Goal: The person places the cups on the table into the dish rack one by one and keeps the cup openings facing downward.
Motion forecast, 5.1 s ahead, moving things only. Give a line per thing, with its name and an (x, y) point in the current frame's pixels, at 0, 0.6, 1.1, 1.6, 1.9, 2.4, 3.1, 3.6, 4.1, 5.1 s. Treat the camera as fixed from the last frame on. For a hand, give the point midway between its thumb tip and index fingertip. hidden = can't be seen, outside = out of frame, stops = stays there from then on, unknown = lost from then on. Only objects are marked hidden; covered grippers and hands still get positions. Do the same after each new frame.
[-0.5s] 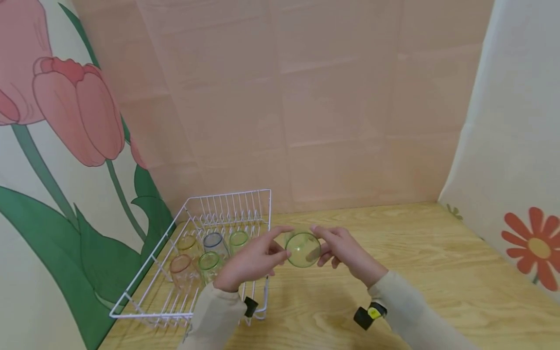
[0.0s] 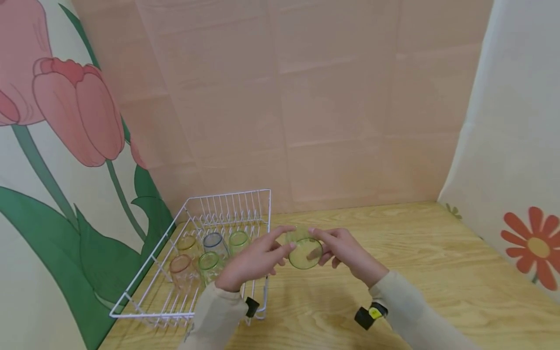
green translucent cup: (304, 249) (297, 247) (295, 248) (294, 251) (292, 253) (282, 249) (240, 254) (239, 266) stops
left hand: (311, 236) (301, 232) (302, 236) (304, 246) (304, 245) (295, 240) (255, 249) (253, 264) (252, 267) (237, 219)
right hand: (323, 235) (320, 239) (316, 242) (314, 247) (313, 251) (315, 246) (320, 242) (319, 248) (318, 252) (373, 221)

